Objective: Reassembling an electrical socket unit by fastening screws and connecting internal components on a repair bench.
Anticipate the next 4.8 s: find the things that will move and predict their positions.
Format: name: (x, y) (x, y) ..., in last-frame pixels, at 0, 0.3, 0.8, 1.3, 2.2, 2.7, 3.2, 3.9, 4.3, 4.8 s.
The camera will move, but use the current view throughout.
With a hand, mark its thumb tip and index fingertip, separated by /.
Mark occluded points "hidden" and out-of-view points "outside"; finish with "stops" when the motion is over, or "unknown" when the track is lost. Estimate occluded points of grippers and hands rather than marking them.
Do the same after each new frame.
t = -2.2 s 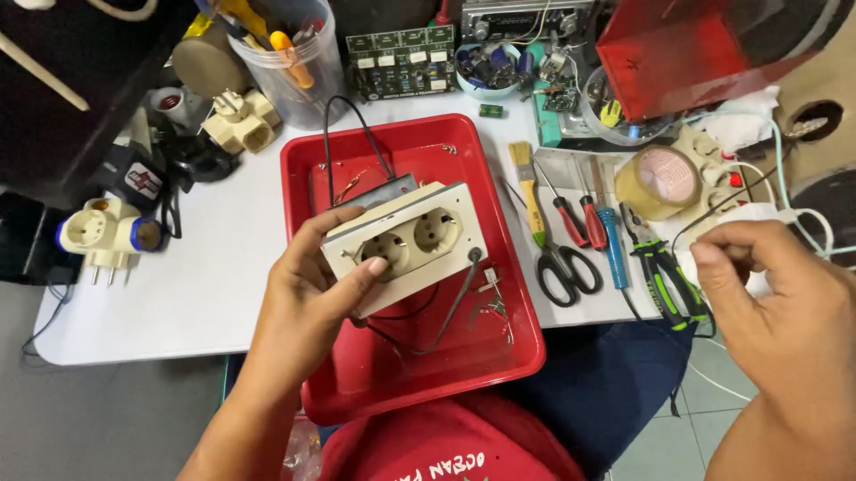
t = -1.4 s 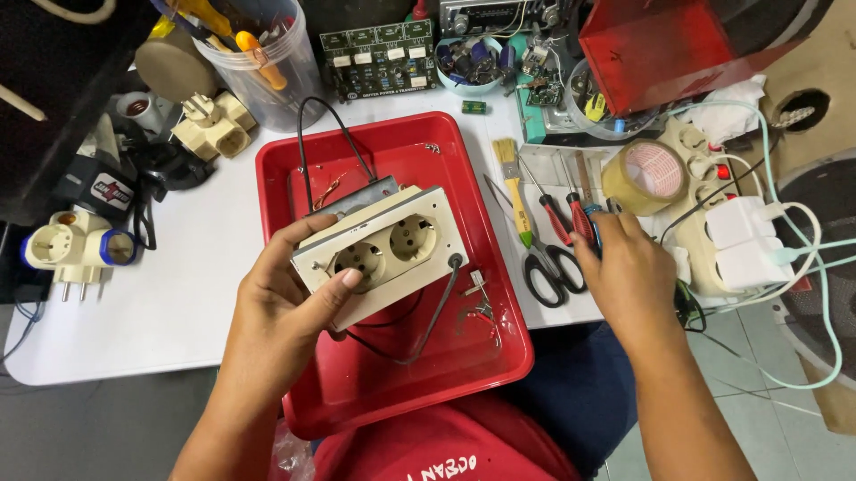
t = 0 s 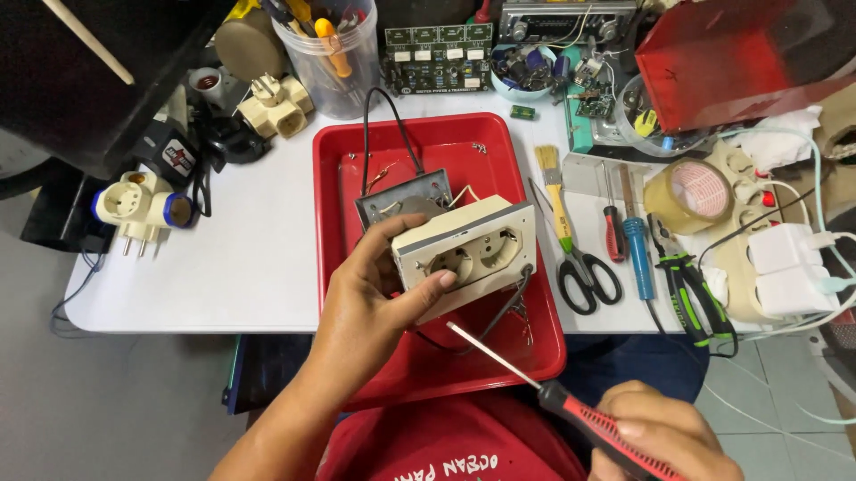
large red and black screwdriver: (562, 401) (554, 367) (522, 343) (521, 345) (524, 375) (526, 378) (536, 365) (535, 360) (531, 363) (529, 363)
small metal screw: (419, 265) (422, 267) (423, 268) (423, 270) (442, 285) (445, 287) (451, 287) (447, 282) (448, 285) (443, 288)
left hand: (450, 279)/(431, 222) (451, 282)/(430, 227) (449, 283)/(431, 225) (451, 282)/(432, 226) (471, 296)/(448, 240) stops
right hand: (586, 433)/(626, 419) (587, 416)/(609, 388) (559, 385)/(583, 360) (557, 389)/(585, 365) (546, 437)/(567, 414) (557, 441)/(593, 402) (574, 426)/(618, 403) (568, 424)/(618, 397) (575, 413)/(593, 407) (577, 426)/(609, 390)

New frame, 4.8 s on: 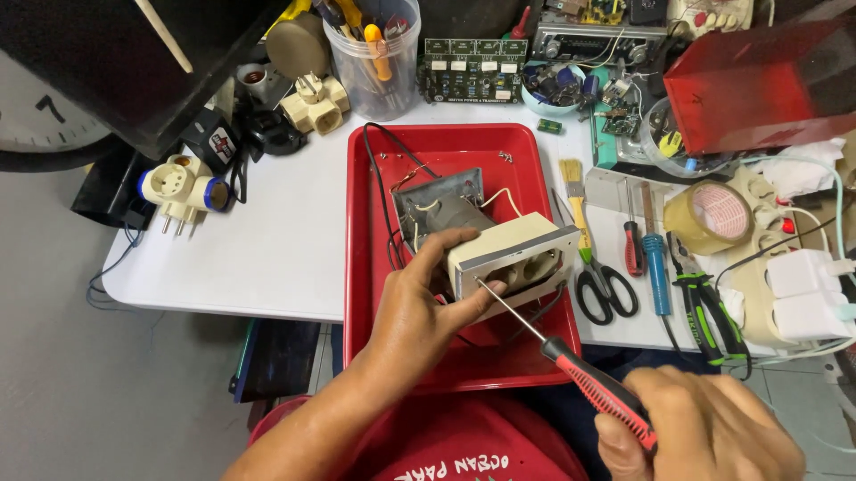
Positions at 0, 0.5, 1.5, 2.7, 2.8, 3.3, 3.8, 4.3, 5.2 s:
beige double socket unit with metal chassis: (487, 242) (487, 242) (489, 244) (480, 239) (479, 239) (472, 250) (472, 250) (471, 246) (465, 250)
large red and black screwdriver: (560, 354) (557, 355) (556, 371) (625, 267) (601, 258) (570, 281) (560, 289) (556, 284) (551, 293)
small metal screw: (479, 279) (477, 277) (482, 292) (456, 280) (455, 281) hidden hidden hidden hidden
left hand: (499, 290)/(478, 239) (500, 292)/(478, 239) (499, 304)/(480, 247) (475, 291)/(462, 235) (476, 293)/(460, 236) (466, 327)/(457, 244) (464, 331)/(464, 268) (461, 333)/(467, 269) (448, 336)/(454, 273)
right hand: (607, 413)/(635, 386) (589, 420)/(625, 382) (564, 408)/(593, 382) (585, 264)/(583, 221) (568, 255)/(554, 207) (550, 296)/(520, 248) (526, 321)/(512, 253) (532, 305)/(517, 253) (529, 314)/(512, 262)

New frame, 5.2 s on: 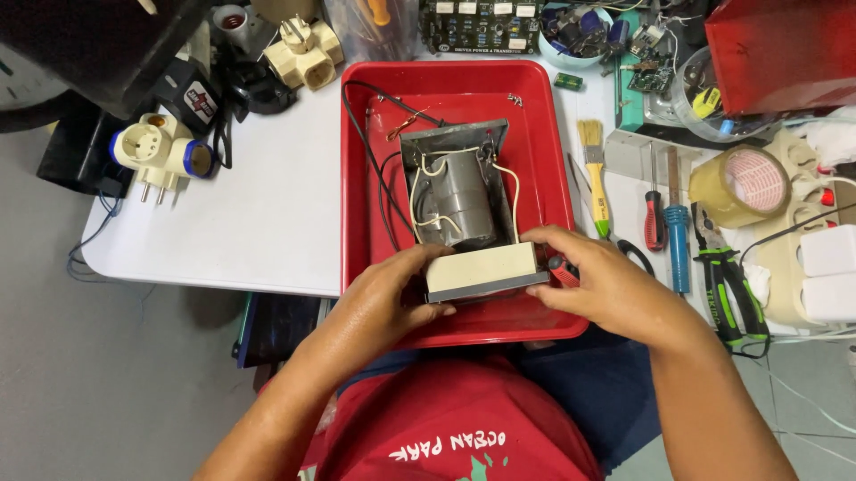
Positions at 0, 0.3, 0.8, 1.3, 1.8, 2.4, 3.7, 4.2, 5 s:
beige double socket unit with metal chassis: (469, 222) (470, 221) (470, 220) (466, 223) (467, 221) (465, 221) (481, 216) (493, 233) (480, 222)
large red and black screwdriver: (562, 270) (563, 271) (621, 202) (427, 76) (487, 75) (492, 80) (494, 40) (760, 281) (673, 364)
small metal screw: hidden hidden hidden hidden hidden hidden (458, 46) (517, 160) (608, 334)
left hand: (449, 315)/(457, 247) (451, 314)/(455, 248) (457, 324)/(447, 249) (459, 331)/(448, 258) (454, 319)/(449, 255) (454, 316)/(447, 251) (470, 319)/(458, 253) (517, 339)/(515, 255) (520, 295)/(497, 259)
right hand: (537, 292)/(520, 234) (533, 293)/(522, 235) (581, 185)/(559, 192) (424, 82)/(413, 85) (420, 96)/(417, 101) (419, 99)/(414, 105) (478, 51)/(467, 43) (687, 254)/(697, 240) (630, 338)/(628, 331)

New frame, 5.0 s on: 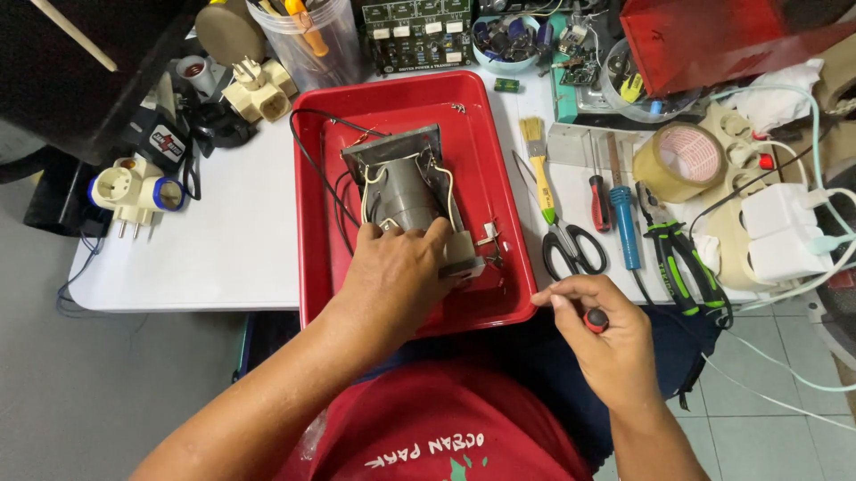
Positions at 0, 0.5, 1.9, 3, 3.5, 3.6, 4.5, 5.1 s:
beige double socket unit with metal chassis: (415, 211) (424, 238) (426, 241) (427, 240) (425, 240) (425, 240) (429, 241) (441, 237)
large red and black screwdriver: (595, 319) (587, 320) (554, 275) (533, 266) (634, 251) (634, 236) (557, 251) (648, 270)
small metal screw: (535, 299) (524, 287) (505, 236) (491, 218) (492, 217) (492, 216) (494, 214) (507, 211)
left hand: (461, 276)/(435, 244) (461, 263)/(434, 230) (467, 242)/(447, 213) (471, 239)/(450, 211) (476, 238)/(454, 213) (469, 239)/(452, 214) (465, 244)/(448, 218) (494, 230)/(443, 234)
right hand: (556, 300)/(552, 294) (542, 297)/(540, 291) (511, 238)/(508, 233) (490, 222)/(486, 219) (501, 226)/(500, 217) (507, 221)/(511, 224) (524, 233)/(536, 197) (668, 289)/(706, 242)

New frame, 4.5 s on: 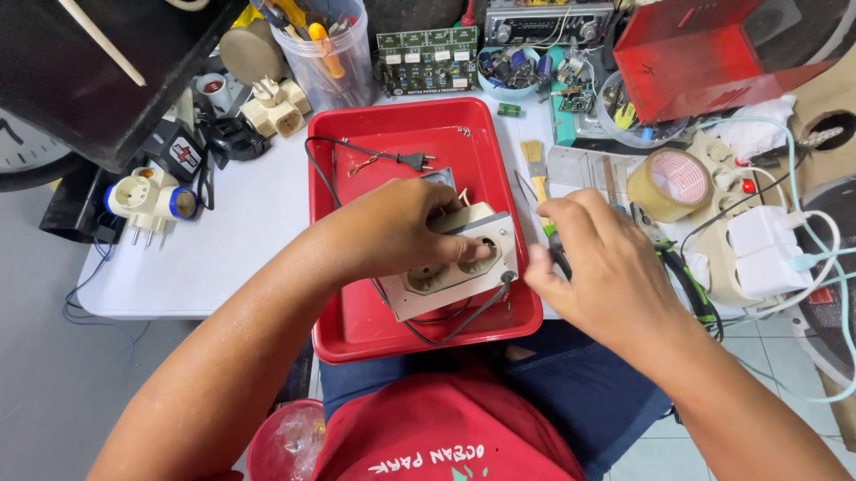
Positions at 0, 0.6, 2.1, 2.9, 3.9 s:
large red and black screwdriver: (562, 261) (646, 278) (603, 281) (608, 278) (611, 281)
small metal screw: (503, 226) (516, 222) (518, 228) stops
left hand: (476, 252)/(458, 229) (504, 240)/(455, 243) (508, 249)/(462, 246) (505, 249)/(459, 244) (507, 247)/(456, 257)
right hand: (531, 244)/(542, 211) (664, 295)/(698, 252) (624, 316)/(637, 287) (643, 323)/(680, 271) (647, 319)/(669, 288)

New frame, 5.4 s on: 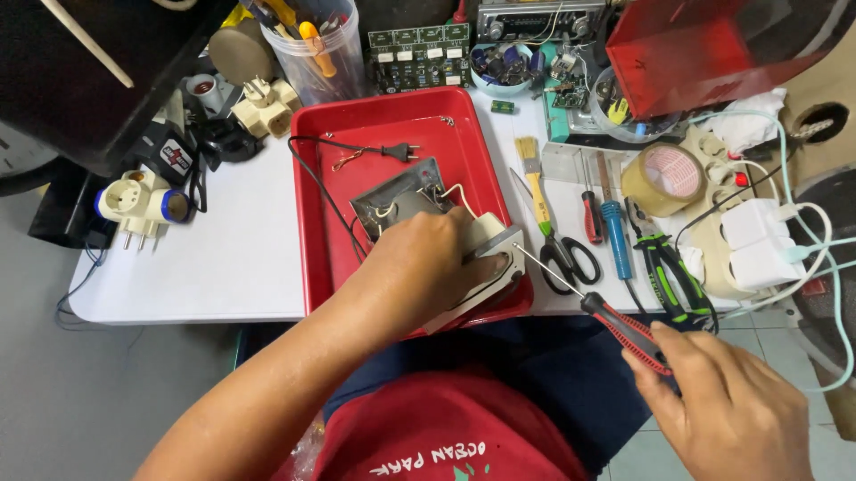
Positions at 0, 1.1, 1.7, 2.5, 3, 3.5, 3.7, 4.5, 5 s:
large red and black screwdriver: (597, 307) (578, 362) (574, 369) (581, 362) (572, 368) (587, 363) (579, 365) stops
small metal screw: (515, 244) (518, 291) stops
left hand: (502, 262)/(454, 247) (509, 303)/(467, 276) (505, 301)/(469, 277) stops
right hand: (635, 355)/(660, 327) (597, 397)/(605, 369) (575, 396)/(594, 376) (592, 385)/(600, 363) (592, 394)/(564, 397) (597, 385)/(606, 366) (575, 381)/(595, 365) (581, 408)/(601, 376) (584, 390)/(599, 376)

